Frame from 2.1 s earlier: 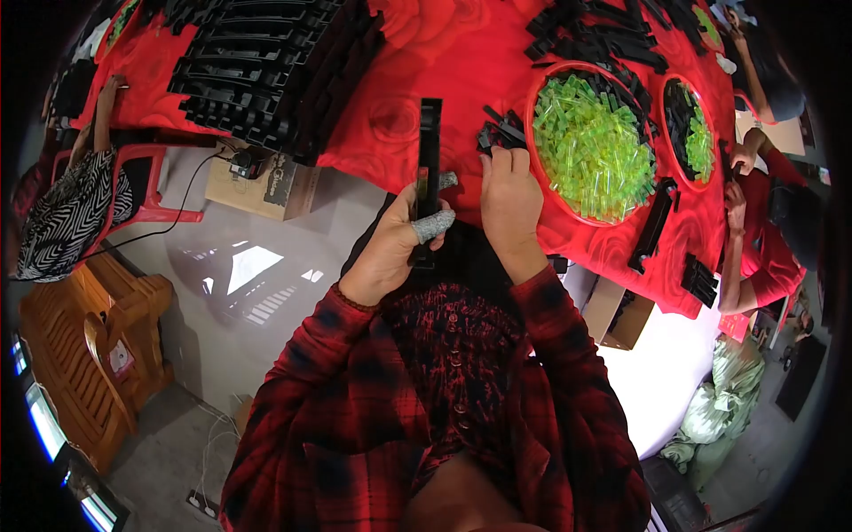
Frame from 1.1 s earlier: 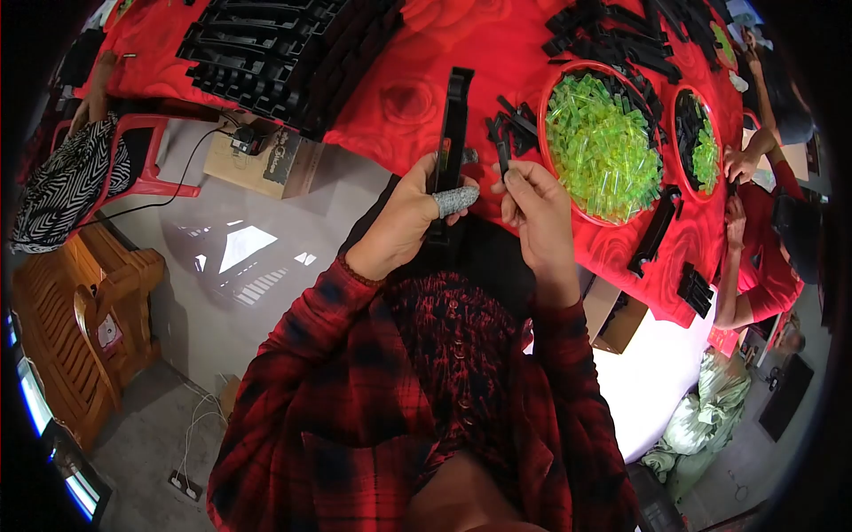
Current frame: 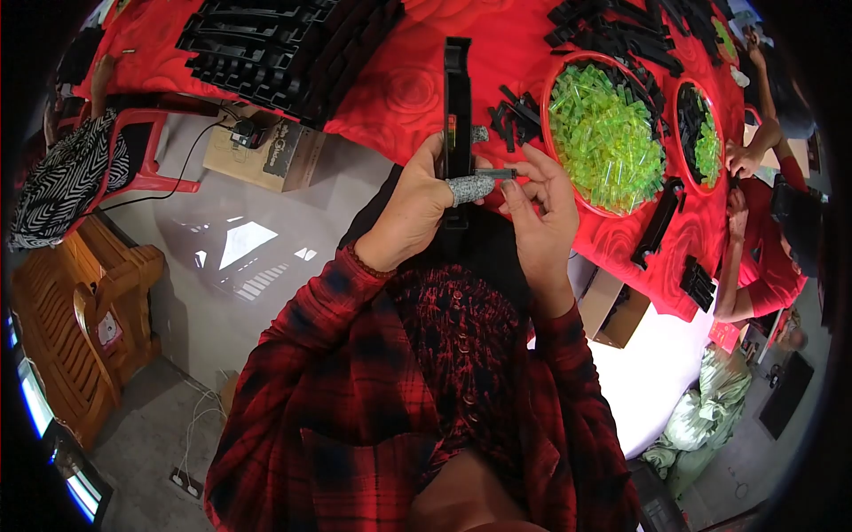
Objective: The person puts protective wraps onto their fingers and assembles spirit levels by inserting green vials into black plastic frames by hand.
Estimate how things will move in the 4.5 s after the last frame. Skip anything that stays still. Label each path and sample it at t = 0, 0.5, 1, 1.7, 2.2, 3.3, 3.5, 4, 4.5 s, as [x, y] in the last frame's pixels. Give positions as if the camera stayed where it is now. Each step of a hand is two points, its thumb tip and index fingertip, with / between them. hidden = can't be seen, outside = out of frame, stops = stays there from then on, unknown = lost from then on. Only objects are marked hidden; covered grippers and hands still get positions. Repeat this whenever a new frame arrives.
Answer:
black plastic spirit level frame: [457, 134] [455, 135] [458, 141] [461, 144] [453, 140] [472, 150] [480, 150] [493, 167] [453, 204]
small black plastic strip: [495, 173] [503, 169] [505, 169] [519, 182] [503, 179] [481, 205] [509, 197] [514, 221] [503, 236]
gray knit finger wrap: [470, 189] [470, 190] [471, 195] [471, 200] [467, 186] [481, 185] [489, 195] [491, 228] [462, 245]
left hand: [485, 180]/[477, 137] [487, 183]/[477, 137] [490, 191]/[476, 149] [491, 196]/[478, 151] [484, 179]/[473, 146] [490, 181]/[489, 155] [500, 190]/[493, 158] [505, 224]/[504, 180] [478, 247]/[474, 210]
right hand: [506, 186]/[524, 150] [519, 180]/[515, 170] [526, 180]/[514, 176] [531, 182]/[512, 179] [524, 183]/[511, 185] [514, 194]/[492, 206] [527, 192]/[504, 207] [528, 206]/[509, 232] [502, 253]/[485, 260]

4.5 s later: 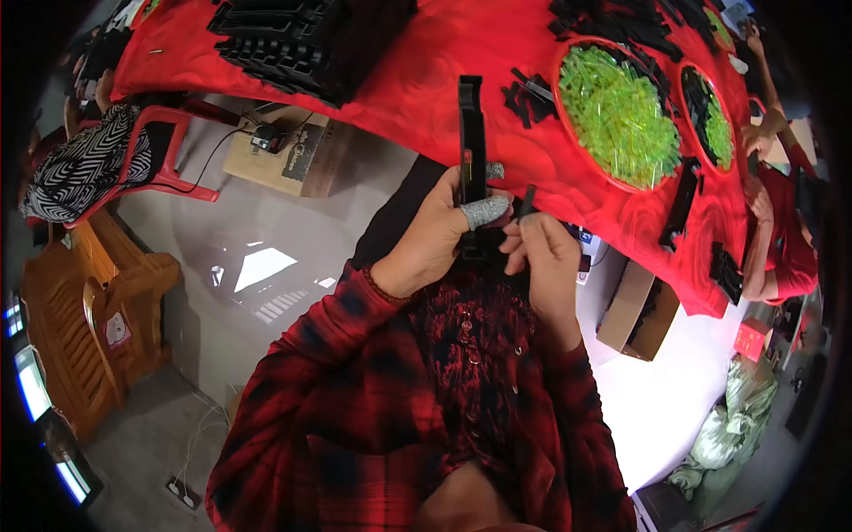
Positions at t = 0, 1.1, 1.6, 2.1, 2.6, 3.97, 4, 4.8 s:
black plastic spirit level frame: [473, 166] [504, 250] [502, 249] [501, 254] [501, 258] [518, 247] stops
small black plastic strip: [527, 202] [515, 241] [499, 248] [496, 254] [495, 262] hidden hidden hidden
gray knit finger wrap: [485, 210] [460, 227] [461, 225] [463, 230] [475, 252] [486, 272] [486, 272] [494, 261]
left hand: [502, 207]/[494, 175] [465, 206]/[522, 248] [464, 209]/[512, 253] [468, 211]/[512, 264] [483, 234]/[504, 258] [490, 275]/[511, 258] [490, 275]/[512, 258] [501, 259]/[513, 252]
right hand: [527, 219]/[510, 230] [537, 235]/[535, 230] [516, 238]/[520, 240] [508, 244]/[513, 248] [513, 246]/[517, 248] [541, 235]/[575, 201] [536, 235]/[567, 199] [529, 238]/[556, 197]

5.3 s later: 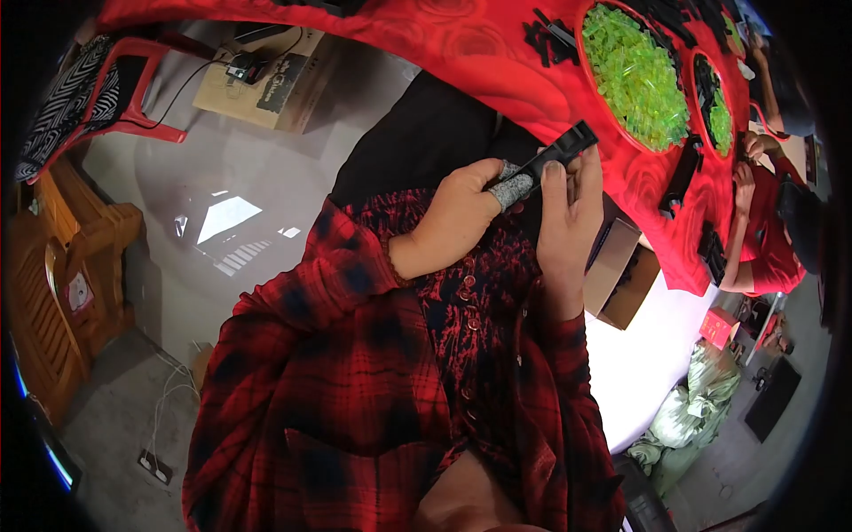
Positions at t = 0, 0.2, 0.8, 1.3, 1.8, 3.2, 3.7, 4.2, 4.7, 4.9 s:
black plastic spirit level frame: [528, 176] [526, 174] [544, 176] [527, 185] [531, 178] [512, 160] [512, 156] [510, 156] [511, 160] [515, 161]
gray knit finger wrap: [510, 192] [510, 187] [516, 200] [479, 204] [508, 194] [498, 183] stops
left hand: [513, 192]/[522, 188] [514, 187]/[526, 185] [518, 202]/[534, 193] [499, 209]/[530, 189] [511, 197]/[528, 187] [493, 184]/[499, 162] [488, 183]/[493, 161] [493, 182]/[494, 161] [489, 182]/[497, 168] [485, 184]/[501, 165]
right hand: [553, 165]/[580, 129] [550, 165]/[573, 131] [577, 160]/[598, 136] [558, 155]/[574, 131] [554, 154]/[571, 127] [521, 166]/[525, 164] [519, 164]/[525, 159] [515, 167]/[523, 157] [513, 173]/[519, 167] [516, 177]/[522, 169]

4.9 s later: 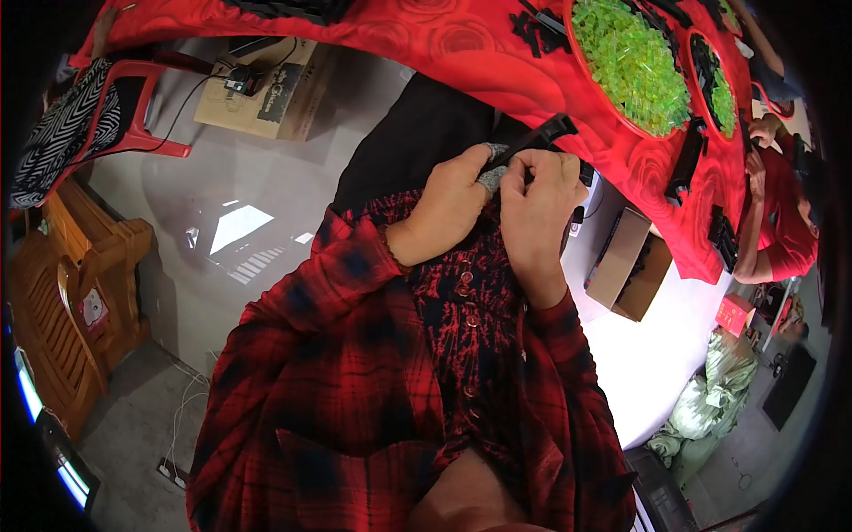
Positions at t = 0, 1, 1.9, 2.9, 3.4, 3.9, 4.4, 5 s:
black plastic spirit level frame: [511, 156] [521, 162] [537, 171] [539, 172] [525, 165] [521, 148] [526, 152] [515, 142]
gray knit finger wrap: [493, 180] [497, 177] [505, 196] [502, 198] [489, 181] [494, 188] [510, 187] [697, 177]
left hand: [483, 181]/[498, 160] [499, 171]/[503, 166] [521, 190]/[533, 176] [524, 191]/[538, 182] [506, 171]/[523, 159] [512, 178]/[520, 157] [509, 187]/[519, 156] [505, 159]/[514, 162]
right hand: [513, 172]/[518, 164] [550, 140]/[569, 120] [565, 141]/[590, 117] [564, 150]/[597, 121] [551, 161]/[582, 129] [526, 180]/[532, 167] [537, 171]/[535, 183] [709, 193]/[698, 188]

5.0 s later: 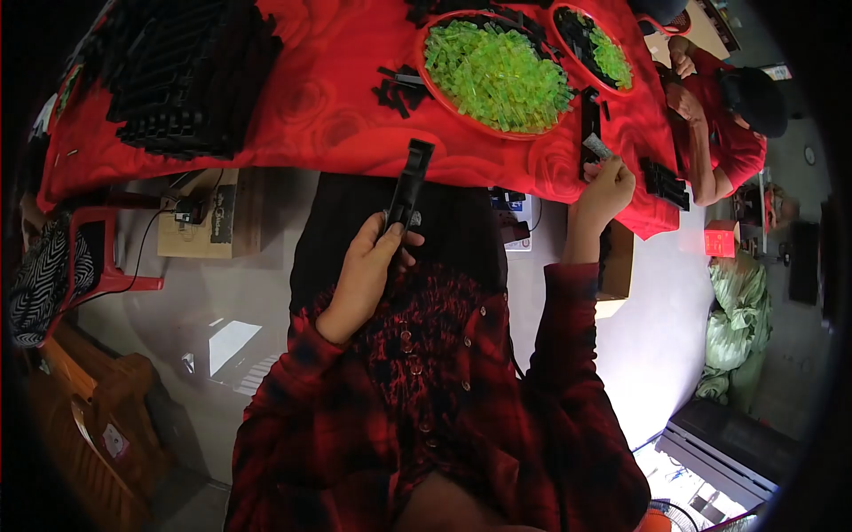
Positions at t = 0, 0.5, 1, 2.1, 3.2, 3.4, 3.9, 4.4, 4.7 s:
black plastic spirit level frame: [403, 206] [409, 212] [406, 214] [406, 215] [419, 213] [435, 215] [433, 216] [431, 221] [434, 236]
gray knit finger wrap: [598, 148] [557, 135] [563, 136] [569, 135] hidden hidden hidden hidden hidden
left hand: [398, 225]/[411, 222] [403, 231]/[416, 230] [401, 230]/[413, 229] [401, 229]/[411, 231] [408, 235]/[421, 232] [417, 243]/[428, 240] [422, 234]/[432, 239] [428, 236]/[427, 244] [428, 248]/[427, 255]
right hand: [615, 156]/[604, 157] [573, 129]/[568, 135] [573, 145]/[576, 129] [592, 153]/[623, 147] [527, 168]/[524, 153] [459, 171]/[461, 149] [446, 173]/[449, 142] [427, 187]/[440, 149] [424, 209]/[441, 168]

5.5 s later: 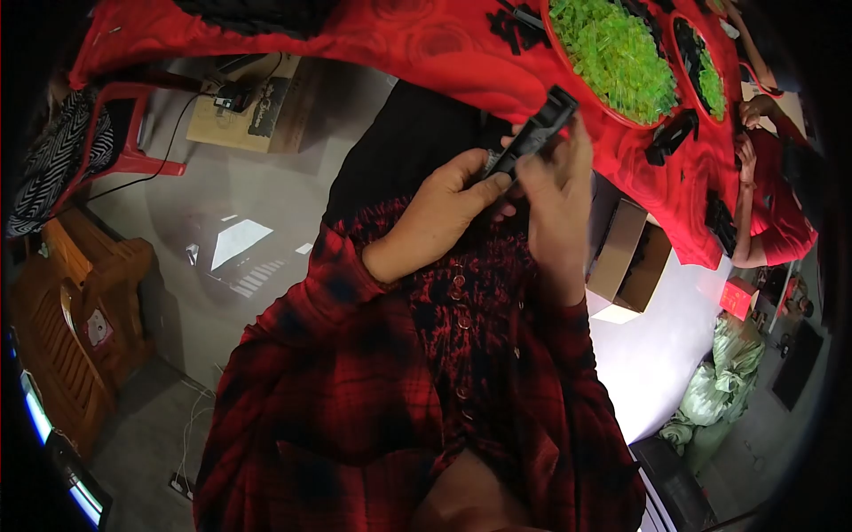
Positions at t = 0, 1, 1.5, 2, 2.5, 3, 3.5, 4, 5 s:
black plastic spirit level frame: [518, 152] [466, 156] [467, 165] [474, 176] [472, 172] [460, 146] [445, 130] [452, 82] [461, 40]
left hand: [509, 184]/[515, 185] [442, 96]/[479, 109] [440, 101]/[476, 115] [467, 123]/[489, 130] [448, 109]/[478, 128] [425, 67]/[457, 74] [395, 37]/[430, 49] [446, 84]/[455, 81] [459, 56]/[436, 33]
right hand: [527, 155]/[560, 109] [473, 184]/[467, 163] [471, 202]/[473, 186] [479, 205]/[475, 182] [484, 207]/[479, 179] [489, 191]/[489, 145] [478, 200]/[477, 151] [448, 162]/[471, 110] [590, 35]/[610, 37]

